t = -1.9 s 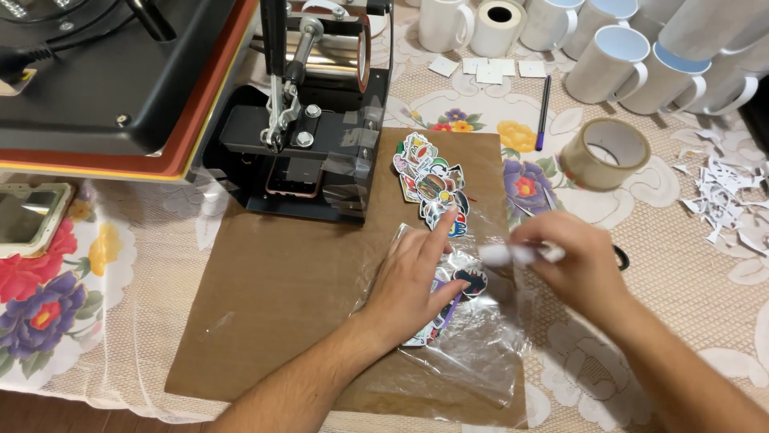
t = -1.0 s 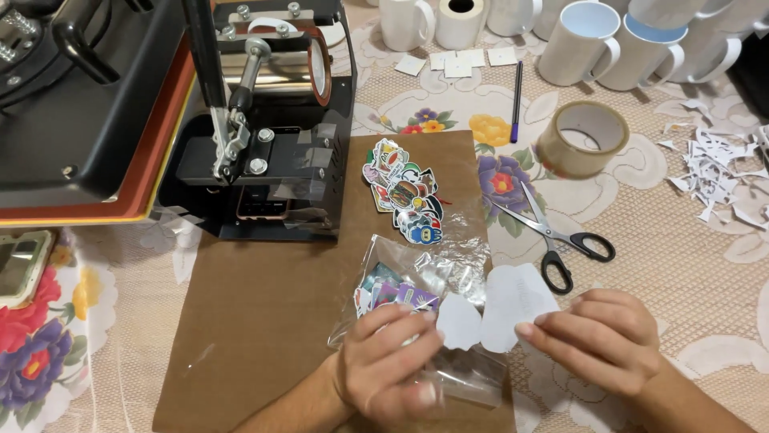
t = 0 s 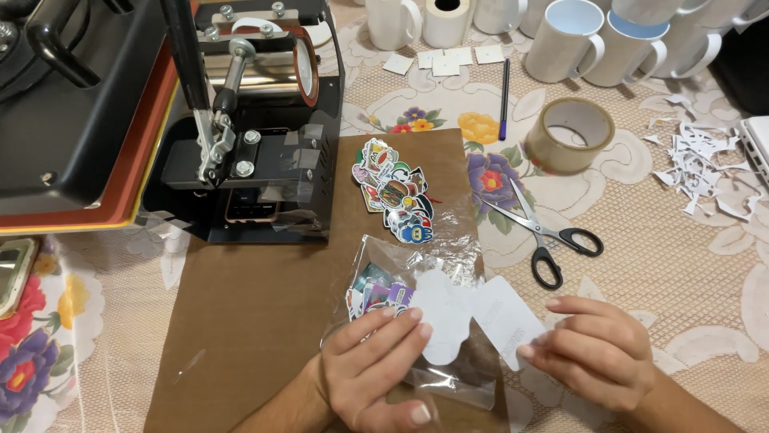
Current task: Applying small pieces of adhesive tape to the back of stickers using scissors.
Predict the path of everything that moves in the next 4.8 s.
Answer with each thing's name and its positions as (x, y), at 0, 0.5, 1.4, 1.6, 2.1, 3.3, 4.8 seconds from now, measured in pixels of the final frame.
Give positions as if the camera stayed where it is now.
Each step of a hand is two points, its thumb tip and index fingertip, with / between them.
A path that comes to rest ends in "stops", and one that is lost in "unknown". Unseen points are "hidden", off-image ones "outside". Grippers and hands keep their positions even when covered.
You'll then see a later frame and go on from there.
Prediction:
black-handled scissors: (541, 232) (541, 232) (541, 232) (541, 232) (541, 232) (534, 233) (545, 305)
small stack of large stickers: (471, 316) (482, 303) (556, 337) (528, 348) (439, 299) (394, 350) (394, 350)
clear plastic bag of stickers: (408, 313) (408, 313) (404, 308) (408, 312) (406, 324) (421, 322) (421, 322)
strip of clear adhesive tape: hidden hidden hidden hidden hidden (442, 271) (525, 242)
left hand: (427, 423)/(433, 409) (459, 359)/(458, 356) (477, 334)/(462, 261) (477, 344)/(462, 272) (476, 337)/(465, 258) (425, 279)/(422, 269) (511, 253)/(498, 251)
right hand: (525, 356)/(527, 345) (484, 319)/(480, 308) (554, 339)/(542, 321) (522, 346)/(507, 332) (446, 319)/(433, 318) (542, 252)/(543, 217) (508, 359)/(525, 333)

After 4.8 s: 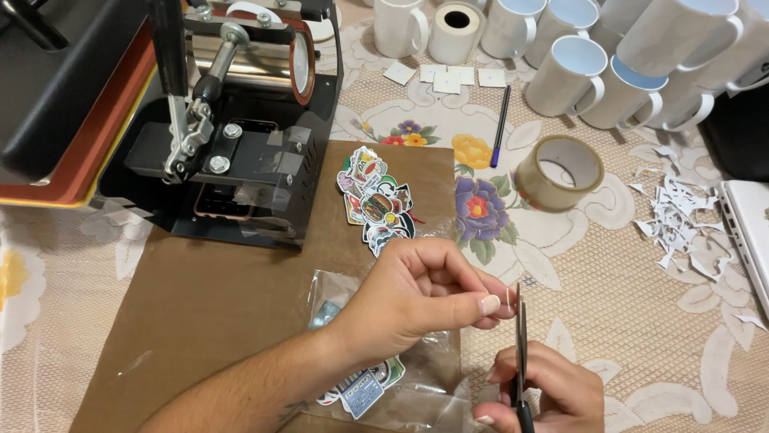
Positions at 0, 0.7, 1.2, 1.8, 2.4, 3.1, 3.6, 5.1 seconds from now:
black-handled scissors: (521, 367) (519, 368) (521, 367) (521, 369) (513, 330) (507, 330) (515, 265) hidden
blue cartoon figure sticker: (394, 254) (394, 254) (394, 254) (394, 254) (394, 254) (394, 254) (394, 254) (439, 214)
strip of clear adhesive tape: (509, 297) (512, 301) (513, 303) (513, 302) (483, 167) (498, 200) hidden hidden
left hand: (493, 307)/(479, 302) (492, 316)/(486, 305) (493, 317)/(481, 309) (496, 315)/(485, 309) (473, 281)/(467, 164) (468, 286)/(487, 206) (443, 255)/(417, 159) (397, 260)/(379, 141)
right hand: (474, 413)/(495, 384) (469, 402)/(494, 370) (478, 409)/(495, 382) (473, 393)/(501, 378) (517, 331)/(529, 327) (504, 328)/(519, 314) (519, 306)/(521, 272) (456, 229)/(447, 209)

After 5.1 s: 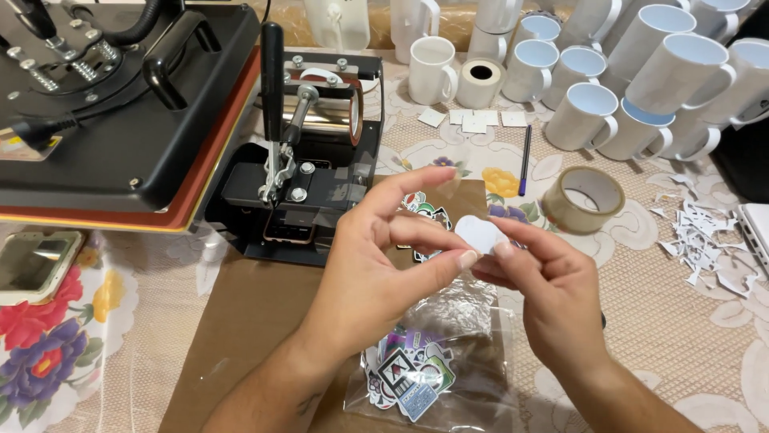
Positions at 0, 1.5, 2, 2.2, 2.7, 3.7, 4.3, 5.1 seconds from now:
blue cartoon figure sticker: (481, 235) (497, 257) (505, 245) (506, 249) (510, 248) (510, 250) (507, 261) (482, 356)
left hand: (475, 254)/(453, 169) (500, 261)/(467, 183) (500, 267)/(462, 176) (500, 261)/(460, 176) (494, 260)/(464, 180) (517, 276)/(445, 167) (485, 253)/(437, 154) (496, 296)/(523, 275)
right hand: (502, 243)/(491, 228) (507, 286)/(508, 255) (518, 270)/(527, 230) (515, 275)/(521, 242) (518, 273)/(522, 244) (535, 263)/(532, 243) (534, 272)/(526, 252) (492, 377)/(488, 354)

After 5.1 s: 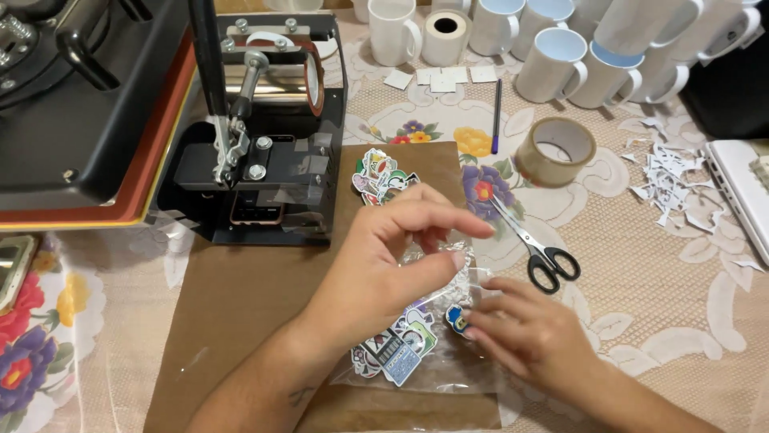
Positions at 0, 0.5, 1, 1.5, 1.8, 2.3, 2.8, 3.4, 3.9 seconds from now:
black-handled scissors: (537, 250) (537, 250) (537, 250) (537, 250) (537, 250) (527, 243) (536, 269) (517, 305) (524, 306)
strip of clear adhesive tape: hidden (511, 239) (529, 243) (488, 234) (467, 221) (470, 226) (494, 233) (508, 255) (502, 253)
left hand: (460, 257)/(484, 233) (450, 265)/(498, 243) (478, 248)/(478, 218) (478, 238)/(471, 237) (454, 221)/(451, 225) (458, 227)/(455, 228) (475, 247)/(475, 240) (490, 267)/(484, 260) (489, 265)/(487, 262)
right hand: (469, 337)/(465, 316) (521, 254)/(513, 236) (555, 264)/(546, 246) (539, 247)/(542, 219) (546, 259)/(549, 224) (540, 269)/(538, 251) (510, 322)/(517, 273) (492, 360)/(506, 319) (490, 354)/(509, 321)

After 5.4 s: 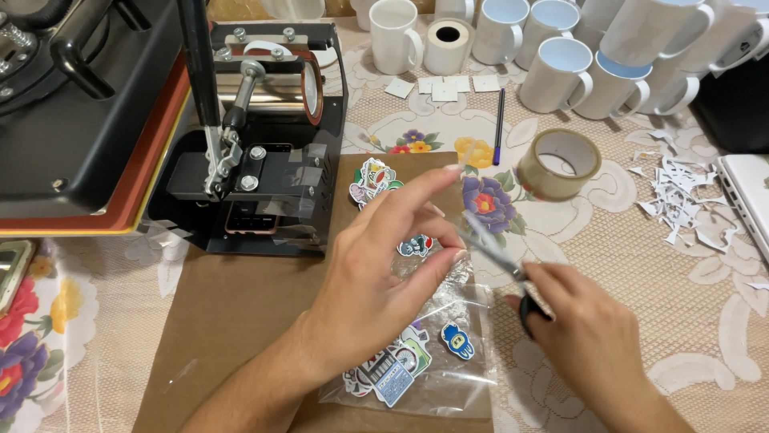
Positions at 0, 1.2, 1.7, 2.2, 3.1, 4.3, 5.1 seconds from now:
black-handled scissors: (514, 272) (491, 268) (491, 268) (491, 268) (491, 268) (491, 268) (535, 263)
dark teal die-cut sticker: hidden hidden hidden (457, 185) (467, 223) (449, 301) (449, 301)
strip of clear adhesive tape: (466, 156) (401, 126) (403, 124) (409, 123) (426, 125) (448, 221) (485, 274)
left hand: (457, 248)/(456, 174) (416, 235)/(379, 153) (420, 232)/(388, 149) (441, 230)/(405, 139) (453, 228)/(416, 147) (434, 229)/(437, 222) (474, 280)/(480, 269)
right hand: (518, 294)/(525, 265) (415, 237)/(419, 231) (452, 246)/(463, 254) (466, 198)/(472, 195) (485, 245)/(473, 216) (528, 266)/(531, 247) (543, 281)/(557, 239)

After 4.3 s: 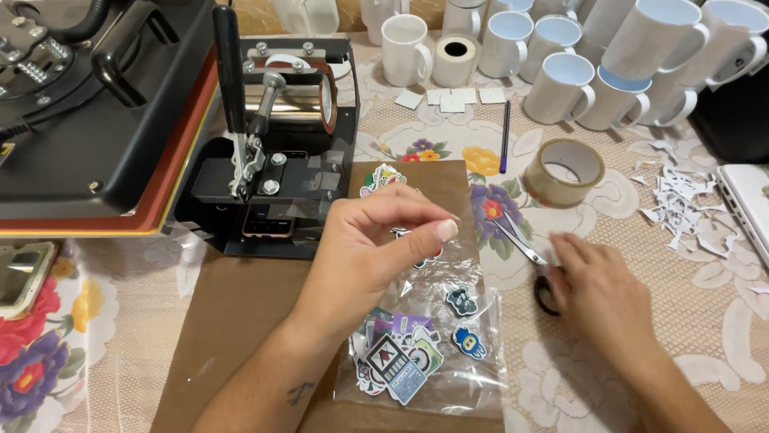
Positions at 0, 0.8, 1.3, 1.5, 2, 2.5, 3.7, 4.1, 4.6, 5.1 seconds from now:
black-handled scissors: (535, 259) (551, 256) (602, 256) (594, 245) (608, 243) (613, 248) (500, 317) (502, 316) (500, 310) (505, 269)
strip of clear adhesive tape: (464, 226) (500, 275) (516, 278) (510, 270) (501, 255) (505, 262) (496, 241) (492, 241) (488, 238) (413, 132)
left hand: (451, 234)/(453, 226) (490, 281)/(494, 271) (503, 284)/(505, 277) (500, 278)/(502, 271) (470, 242)/(469, 233) (492, 266)/(486, 268) (474, 261)/(482, 247) (473, 260)/(482, 245) (471, 255)/(480, 244) (428, 211)/(417, 164)
right hand: (535, 273)/(537, 255) (550, 288)/(563, 247) (536, 300)/(570, 287) (519, 279)/(551, 276) (527, 269)/(562, 272) (529, 277)/(562, 274) (453, 348)/(474, 333) (454, 342)/(477, 333) (451, 329)/(476, 332) (492, 270)/(510, 279)

